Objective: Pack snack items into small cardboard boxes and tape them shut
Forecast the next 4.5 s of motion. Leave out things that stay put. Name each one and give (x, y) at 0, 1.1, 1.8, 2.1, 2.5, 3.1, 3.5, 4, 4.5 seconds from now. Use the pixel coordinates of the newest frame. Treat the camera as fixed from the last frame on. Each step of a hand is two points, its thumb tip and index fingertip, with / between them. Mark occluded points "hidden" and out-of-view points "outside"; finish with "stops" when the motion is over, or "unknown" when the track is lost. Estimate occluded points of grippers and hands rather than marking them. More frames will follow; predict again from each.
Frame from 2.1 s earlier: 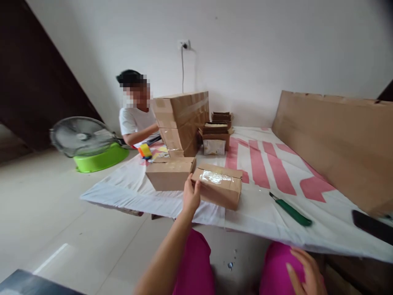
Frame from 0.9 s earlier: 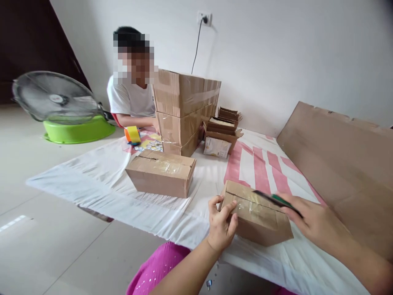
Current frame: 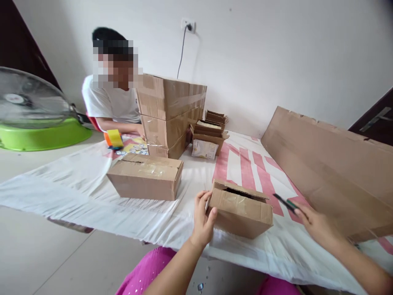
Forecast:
small cardboard box: (241, 210) (237, 208) (236, 208) (235, 207) (238, 208) (224, 216) (211, 209) (256, 238) (248, 222)
yellow snack box: hidden hidden hidden (234, 208) (234, 208) (234, 208) (222, 211) (235, 218) (246, 223)
left hand: (215, 208)/(211, 193) (217, 211)/(217, 203) (217, 212)/(217, 202) (201, 203)/(200, 196) (207, 200)/(206, 197) (217, 215)/(206, 195) (206, 205)/(195, 193) (229, 251)/(221, 218) (210, 205)/(210, 210)

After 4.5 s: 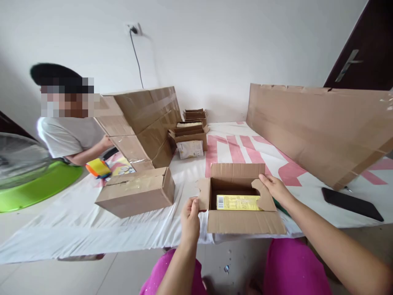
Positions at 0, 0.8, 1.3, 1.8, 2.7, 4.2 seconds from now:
small cardboard box: (238, 201) (234, 196) (235, 194) (192, 159) (194, 155) (194, 155)
yellow snack box: (238, 202) (231, 191) (242, 175) (260, 179) (247, 145) (212, 178)
left hand: (197, 198)/(202, 202) (200, 196)/(203, 204) (196, 185)/(197, 191) (173, 145)/(168, 142) unknown
right hand: (259, 174)/(259, 180) (239, 197)/(233, 185) (260, 180)/(253, 169) (278, 190)/(277, 180) (265, 137)/(261, 136) (237, 205)/(233, 203)

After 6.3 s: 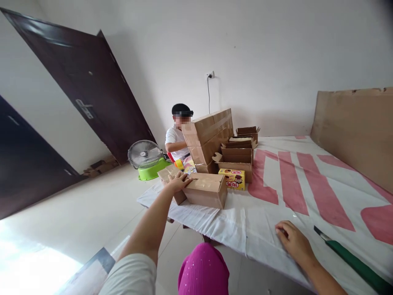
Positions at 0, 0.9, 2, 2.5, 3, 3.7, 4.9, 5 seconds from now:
green utility knife: (349, 259) (349, 259) (341, 222) (251, 201) (313, 217) (364, 265) hidden hidden
small cardboard box: (205, 189) (234, 205) (242, 211) (239, 211) (244, 211) (245, 212) (234, 209) (238, 209)
right hand: (277, 230)/(276, 231) (254, 221)/(263, 200) (345, 228)/(336, 217) (257, 201)/(247, 195) (314, 211)/(297, 209) (354, 252)/(350, 247) (312, 241)/(318, 213) (311, 240)/(318, 213)

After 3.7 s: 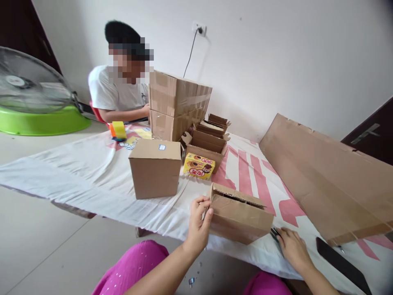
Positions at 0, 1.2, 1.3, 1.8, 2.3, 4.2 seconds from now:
green utility knife: (278, 238) hidden hidden hidden hidden (296, 244)
left hand: (209, 209)/(211, 203) (212, 220)/(216, 212) (208, 212)/(207, 203) (211, 209)/(211, 201) (209, 206)/(209, 201) (225, 227)/(231, 226)
right hand: (279, 232)/(274, 228) (264, 229)/(269, 207) (263, 229)/(269, 207) (263, 228)/(269, 207) (262, 229)/(270, 207) (328, 252)/(330, 252)

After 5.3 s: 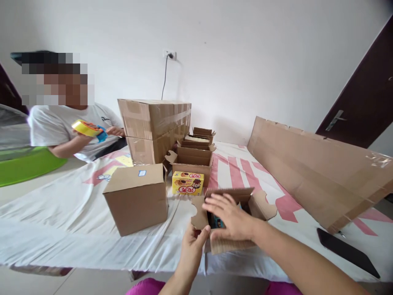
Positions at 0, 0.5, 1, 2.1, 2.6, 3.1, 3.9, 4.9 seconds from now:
small cardboard box: (232, 218) (235, 219) (239, 237) (220, 207) (204, 203) (204, 203) (204, 203) (200, 187)
blue snack packet: (218, 221) (218, 221) (227, 238) (282, 247) (299, 250) (336, 258) (271, 240) (249, 235)
left hand: (208, 225)/(207, 218) (208, 227)/(207, 233) (214, 269)/(205, 208) (196, 231)/(185, 200) (220, 252)/(222, 233) (271, 242)/(258, 223) (231, 271)/(240, 257) (194, 201)/(191, 207)
right hand: (211, 242)/(203, 205) (232, 215)/(231, 205) (237, 248)/(225, 223) (292, 247)/(289, 243) unknown

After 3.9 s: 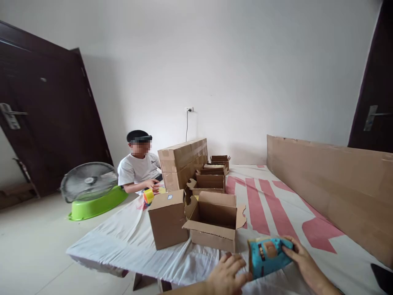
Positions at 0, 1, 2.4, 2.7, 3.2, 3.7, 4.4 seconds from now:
small cardboard box: (214, 221) (209, 205) (208, 191) stops
taller cardboard box with blue sticker: (168, 219) (168, 219) (168, 219) (168, 219) (168, 219) (168, 219) (192, 239)
blue snack packet: (270, 255) (259, 254) (258, 254) (258, 254) (211, 210) stops
left hand: (242, 293)/(251, 279) (211, 222)/(209, 228) (211, 217)/(209, 213) (242, 251)/(238, 231) (214, 227)/(211, 212) (176, 214)/(169, 206) (170, 244)/(170, 228)
right hand: (283, 244)/(279, 239) (274, 257)/(274, 251) (273, 255)/(274, 251) (273, 256)/(274, 250) (272, 257)/(272, 252) (272, 261)/(271, 257) (268, 259)/(267, 255)

